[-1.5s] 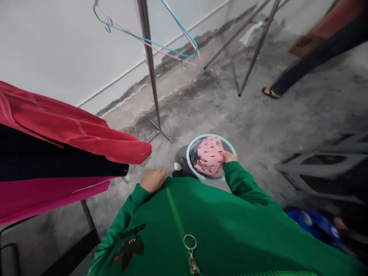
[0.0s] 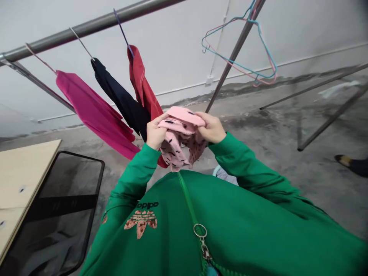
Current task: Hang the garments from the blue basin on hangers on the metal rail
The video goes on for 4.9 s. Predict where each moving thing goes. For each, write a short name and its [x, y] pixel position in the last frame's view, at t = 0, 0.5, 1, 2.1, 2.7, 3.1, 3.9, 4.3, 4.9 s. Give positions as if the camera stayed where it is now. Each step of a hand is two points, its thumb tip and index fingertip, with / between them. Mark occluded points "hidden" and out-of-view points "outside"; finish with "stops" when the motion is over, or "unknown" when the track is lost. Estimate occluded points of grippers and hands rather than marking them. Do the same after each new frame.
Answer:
pink garment with black dashes: [182, 136] [190, 132] [186, 135] [163, 128] [184, 125] [184, 140] [163, 154] [174, 153] [181, 138]
blue wire hanger: [240, 49] [240, 49] [240, 49] [240, 49] [240, 49] [240, 49] [237, 37] [243, 31] [279, 29]
left hand: [165, 125]/[171, 115] [159, 147]/[161, 126] [149, 120]/[155, 115] [157, 96]/[157, 92] [152, 122]/[154, 123] [164, 128]/[163, 129] [167, 138]/[165, 141] [169, 141]/[168, 142] [181, 126]/[181, 128]
right hand: [197, 126]/[191, 115] [193, 102]/[188, 99] [206, 116]/[192, 106] [180, 122]/[177, 123] [213, 98]/[213, 104] [205, 120]/[207, 122] [267, 31]/[267, 35] [275, 21]/[275, 28] [326, 22]/[315, 44]

